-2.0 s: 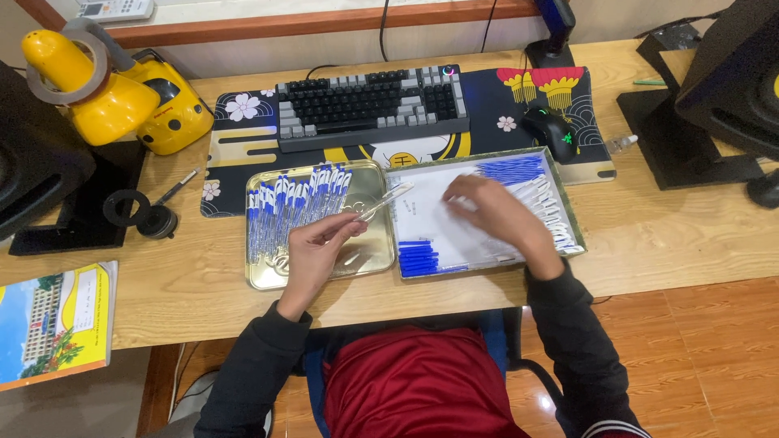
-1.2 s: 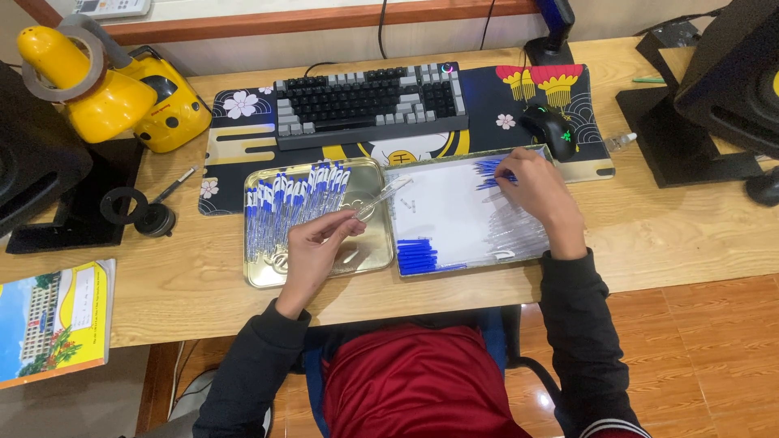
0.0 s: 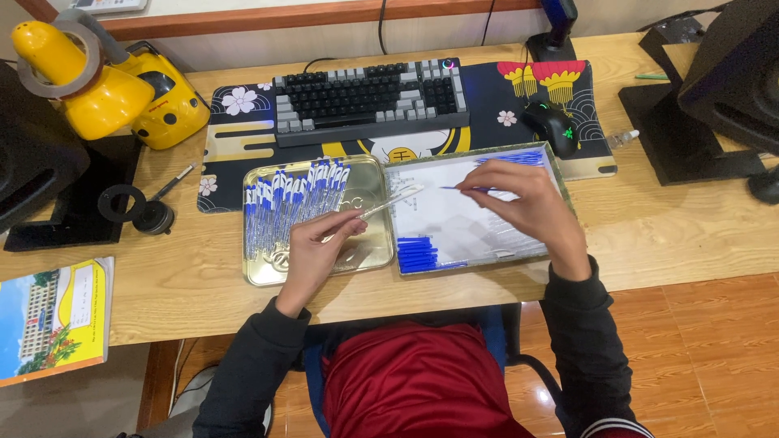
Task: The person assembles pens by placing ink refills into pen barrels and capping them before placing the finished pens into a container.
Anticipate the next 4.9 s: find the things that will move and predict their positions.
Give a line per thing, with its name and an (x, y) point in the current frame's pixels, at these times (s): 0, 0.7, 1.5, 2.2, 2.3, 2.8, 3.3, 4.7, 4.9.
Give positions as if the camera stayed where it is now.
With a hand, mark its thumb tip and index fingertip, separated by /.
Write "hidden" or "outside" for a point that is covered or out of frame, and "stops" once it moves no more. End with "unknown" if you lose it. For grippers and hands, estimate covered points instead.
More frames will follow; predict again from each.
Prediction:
clear pen barrel with white clip: (382, 206) (386, 221) (381, 219) (380, 207) (380, 207) (379, 203) (383, 211) (386, 228) (392, 229)
thin blue ink refill: (472, 189) (439, 215) (387, 217) (377, 207) (377, 207) (375, 205) (378, 212) hidden hidden
blue pen plunger cap: hidden hidden hidden (418, 250) (418, 250) (448, 199) (447, 193) (424, 220) (426, 226)
left hand: (360, 224)/(363, 214) (366, 230)/(374, 220) (368, 232)/(371, 219) (357, 223)/(359, 209) (357, 223)/(358, 208) (354, 221)/(355, 207) (359, 226)/(359, 211) (368, 241)/(372, 227) (368, 240)/(373, 230)
right hand: (464, 194)/(454, 192) (449, 215)/(442, 219) (453, 181)/(428, 188) (417, 260)/(416, 256) (417, 264)/(417, 259) (444, 205)/(439, 198) (449, 192)/(442, 192) (427, 217)/(406, 215) (416, 238)/(402, 223)

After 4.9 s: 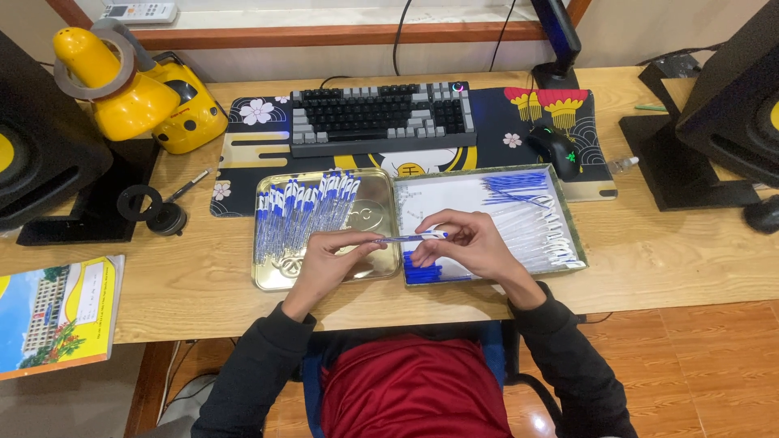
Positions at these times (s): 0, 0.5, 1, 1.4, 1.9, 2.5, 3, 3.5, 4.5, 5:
clear pen barrel with white clip: (403, 238) (405, 241) (410, 253) (359, 205) stops
blue pen plunger cap: (436, 236) (441, 234) (444, 253) (370, 184) hidden hidden hidden hidden hidden hidden
clear pen barrel with white clip: hidden hidden hidden hidden hidden hidden (518, 229) (497, 213) (401, 217) (402, 218)
left hand: (379, 248)/(384, 238) (381, 253)/(388, 244) (384, 256)/(390, 249) (353, 225)/(354, 220) (356, 230)/(346, 217) (359, 233)/(362, 219) (359, 232)/(362, 221) (371, 236)/(378, 226) (362, 233)/(368, 223) (362, 231)/(367, 222)
right hand: (426, 247)/(413, 232) (453, 227)/(412, 229) (430, 267)/(419, 255) (452, 213)/(445, 195) (496, 240)/(490, 223) (503, 231)/(499, 223) (510, 238)/(505, 229) (486, 222)/(472, 214) (468, 178)/(458, 188) (438, 240)/(430, 229)

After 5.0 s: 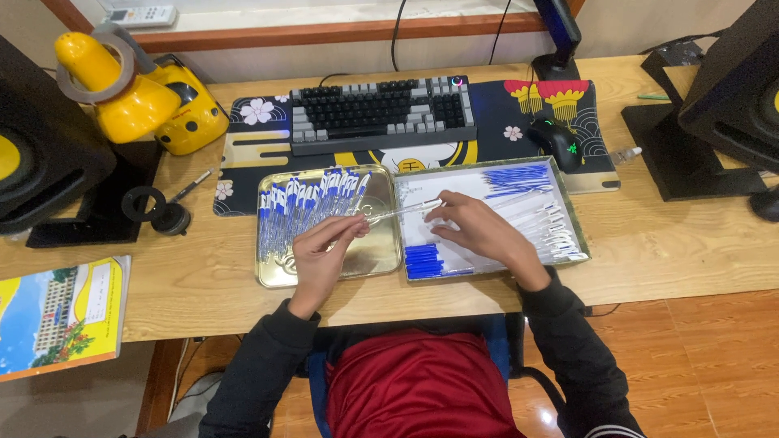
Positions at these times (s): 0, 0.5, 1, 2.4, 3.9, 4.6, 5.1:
right hand: (438, 234)/(430, 223) (438, 247)/(432, 240) (439, 241)/(440, 235) (436, 228)/(433, 223) (441, 211)/(431, 201) (441, 211)/(429, 202) (442, 226)/(432, 213)

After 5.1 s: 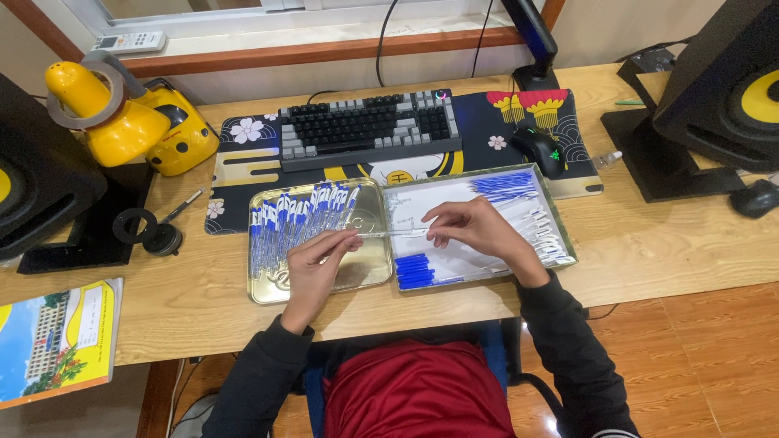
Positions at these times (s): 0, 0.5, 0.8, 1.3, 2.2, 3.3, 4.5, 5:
clear pen barrel with white clip: (391, 234) (396, 242) (396, 241) (392, 233) (386, 227) (397, 234) (382, 250) (375, 221)
thin blue ink refill: hidden hidden hidden hidden (493, 195) (447, 214) hidden (375, 221)
left hand: (352, 239)/(358, 232) (364, 252)/(369, 241) (368, 252)/(378, 245) (363, 248)/(370, 238) (360, 245)/(365, 235) (368, 253)/(377, 243) (372, 255)/(385, 250) (347, 241)/(356, 231)
right hand: (430, 236)/(420, 224) (429, 247)/(426, 237) (429, 233)/(424, 229) (472, 216)/(466, 211) (491, 202)/(485, 196) (450, 223)/(433, 217) (394, 273)/(387, 241) (488, 245)/(459, 239)

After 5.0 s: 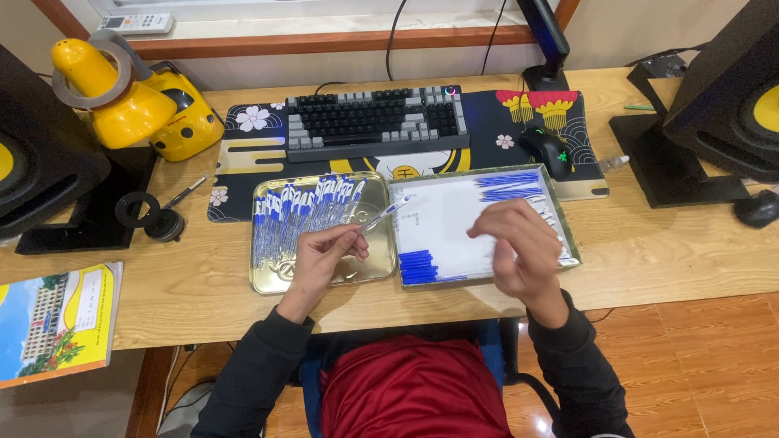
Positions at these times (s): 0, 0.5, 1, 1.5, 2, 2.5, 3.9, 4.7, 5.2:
clear pen barrel with white clip: (382, 215) (383, 223) (386, 220) (389, 219) (386, 217) (389, 216) (404, 230) (405, 237) (406, 241)
thin blue ink refill: (382, 215) (384, 223) (387, 220) (391, 218) (389, 216) (390, 215) (398, 230) hidden hidden
blue pen plunger cap: hidden hidden hidden hidden (422, 260) (456, 204) (457, 207) (452, 225) (450, 234)
left hand: (353, 234)/(363, 224) (357, 234)/(368, 225) (358, 234)/(368, 225) (358, 232)/(368, 223) (357, 232)/(367, 224) (358, 232)/(368, 224) (370, 242)/(376, 232) (376, 248)/(384, 239) (377, 249)/(384, 241)
right hand: (499, 242)/(469, 236) (425, 254)/(414, 241) (476, 234)/(472, 222) (424, 258)/(423, 251) (418, 262)/(416, 259) (456, 216)/(448, 210) (454, 209)/(450, 204) (444, 231)/(432, 226) (477, 219)/(426, 231)

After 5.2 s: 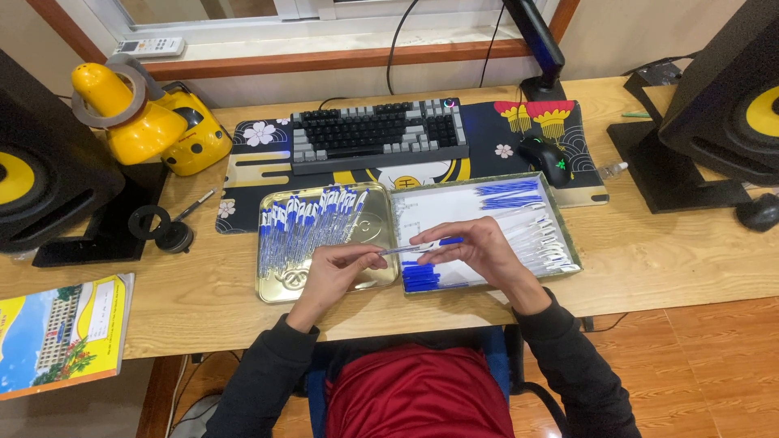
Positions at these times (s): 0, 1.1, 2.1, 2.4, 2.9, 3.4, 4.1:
clear pen barrel with white clip: (404, 249) (401, 245) (367, 219) (372, 216) stops
blue pen plunger cap: (447, 242) (426, 236) (374, 203) hidden hidden hidden hidden
left hand: (377, 258)/(384, 250) (376, 259)/(383, 252) (358, 249)/(360, 236) (365, 254)/(369, 233) (370, 257)/(377, 239) stops
right hand: (471, 227)/(423, 240) (420, 244)/(410, 226) (445, 228)/(436, 218) (436, 248)/(424, 238) (430, 275)/(420, 261) (463, 256)/(455, 244) (503, 253)/(499, 245)

